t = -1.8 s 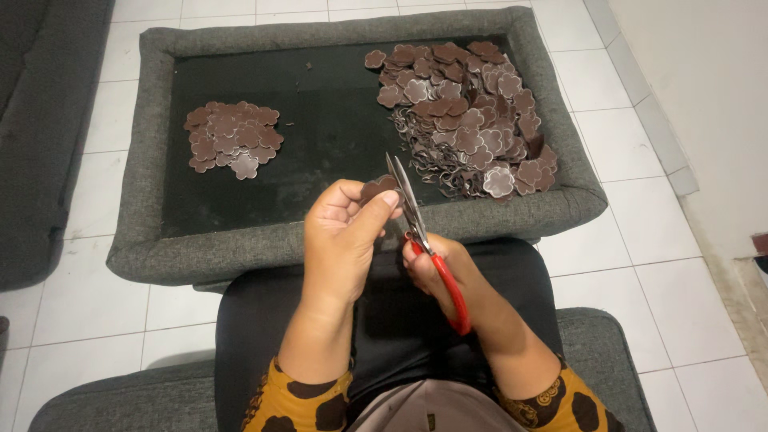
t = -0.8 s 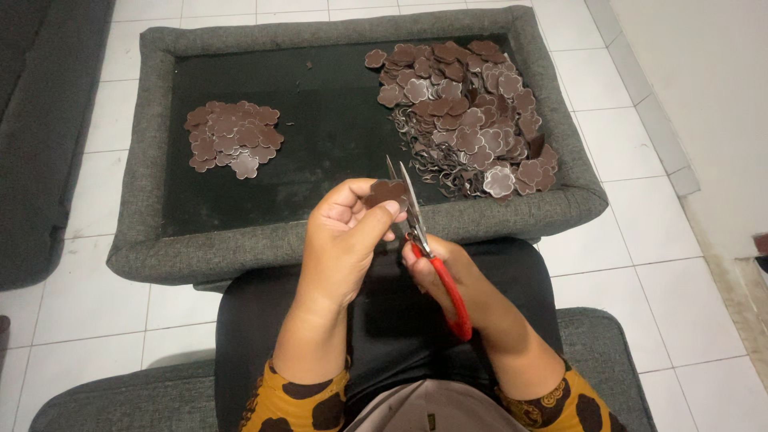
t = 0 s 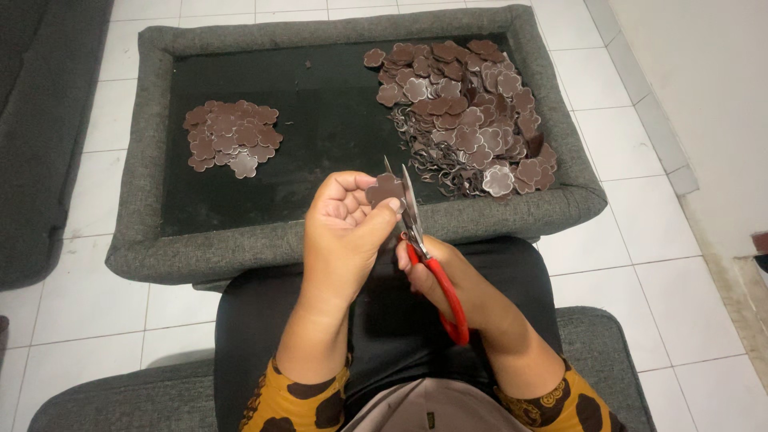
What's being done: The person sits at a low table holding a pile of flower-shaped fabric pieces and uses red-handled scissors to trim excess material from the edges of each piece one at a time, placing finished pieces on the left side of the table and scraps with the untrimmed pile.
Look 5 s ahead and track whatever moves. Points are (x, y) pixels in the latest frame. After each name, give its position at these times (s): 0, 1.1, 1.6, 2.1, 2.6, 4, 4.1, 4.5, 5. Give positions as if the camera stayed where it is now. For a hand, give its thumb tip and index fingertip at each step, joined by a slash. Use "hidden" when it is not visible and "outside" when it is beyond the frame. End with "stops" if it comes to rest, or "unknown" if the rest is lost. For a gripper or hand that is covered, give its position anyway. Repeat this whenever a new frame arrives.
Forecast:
red-handled scissors: (421, 251) (415, 217) (415, 215) (422, 218) (424, 219) (423, 222) (422, 221) (422, 222) (424, 231)
brown flower-shaped fabric piece: (385, 191) (377, 161) (377, 160) (377, 165) (378, 168) (387, 178) (387, 177) (386, 179) (393, 191)
left hand: (392, 203)/(376, 183) (383, 172)/(364, 153) (382, 171)/(361, 155) (381, 174)/(356, 153) (381, 176)/(358, 155) (391, 187)/(374, 174) (389, 186)/(374, 174) (393, 185)/(386, 179) (397, 196)/(395, 192)
right hand: (410, 271)/(403, 268) (404, 234)/(399, 238) (405, 231)/(402, 238) (413, 236)/(419, 243) (417, 244)/(425, 244) (422, 251)/(413, 244) (422, 249)/(416, 245) (425, 251)/(406, 241) (423, 257)/(402, 246)

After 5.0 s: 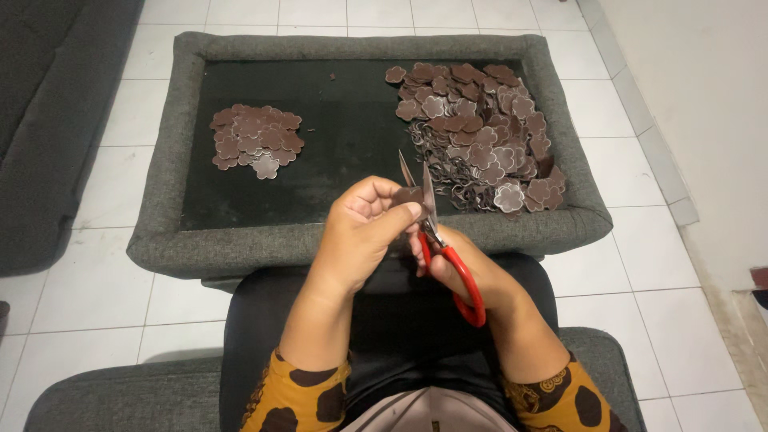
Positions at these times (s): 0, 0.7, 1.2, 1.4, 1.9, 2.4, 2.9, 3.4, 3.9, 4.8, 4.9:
red-handled scissors: (437, 240) (438, 237) (439, 216) (438, 220) (424, 240) stops
brown flower-shaped fabric piece: (409, 200) (418, 199) (401, 192) (390, 186) (383, 190) stops
left hand: (413, 205)/(411, 201) (422, 207)/(414, 211) (398, 196)/(398, 190) (394, 191)/(395, 181) (386, 193)/(387, 196) (391, 194)/(389, 202) (391, 193)/(392, 200) (391, 196)/(391, 202) (384, 200)/(385, 204) (394, 196)/(398, 195) (394, 195)/(398, 195)
right hand: (435, 265)/(413, 254) (428, 251)/(413, 242) (429, 222)/(421, 234) (429, 230)/(414, 237) (418, 262)/(403, 256) (419, 256)/(402, 257) (416, 252)/(404, 259) (416, 253)/(410, 263) (415, 258)/(413, 267) (420, 264)/(411, 266) (420, 265)/(411, 266)

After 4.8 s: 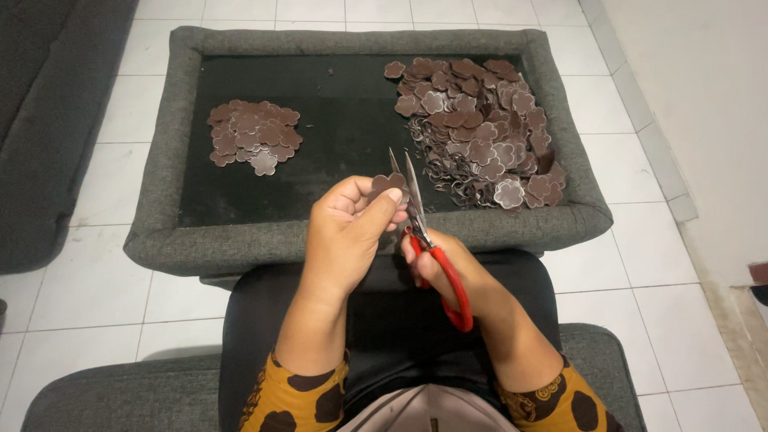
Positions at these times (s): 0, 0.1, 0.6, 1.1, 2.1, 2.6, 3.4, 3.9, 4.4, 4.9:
red-handled scissors: (426, 241) (426, 242) (424, 242) (425, 243) (429, 239) (430, 240) (428, 236) (426, 225) (419, 213) (420, 211)
brown flower-shaped fabric piece: (388, 188) (387, 189) (392, 189) (393, 189) (395, 189) (394, 191) (391, 188) (393, 174) (385, 163) (384, 161)
left hand: (393, 192)/(397, 191) (393, 192)/(397, 191) (400, 197)/(401, 188) (399, 197)/(394, 185) (402, 197)/(398, 192) (402, 198)/(396, 191) (398, 196)/(391, 184) (398, 181)/(393, 173) (392, 169)/(385, 162) (391, 166)/(384, 159)
right hand: (420, 260)/(410, 263) (420, 262)/(411, 263) (408, 266)/(408, 259) (418, 266)/(401, 257) (428, 254)/(406, 259) (431, 256)/(409, 262) (423, 252)/(412, 258) (419, 236)/(412, 248) (413, 228)/(403, 234) (411, 220)/(406, 233)

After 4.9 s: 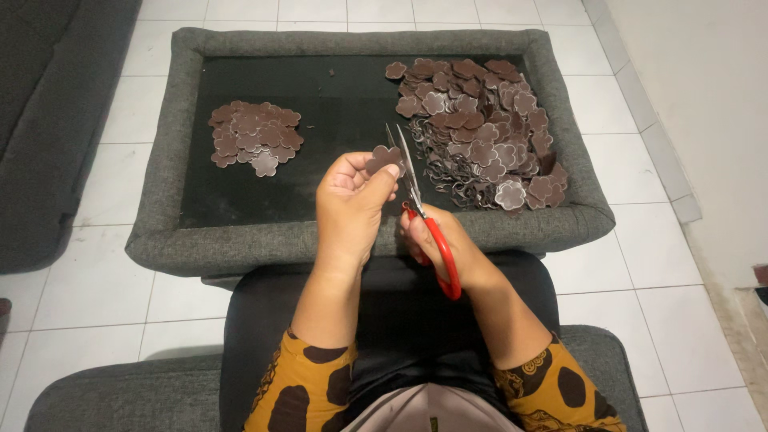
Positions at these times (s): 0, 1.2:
left hand: (392, 167)/(385, 160) (386, 170)/(367, 146)

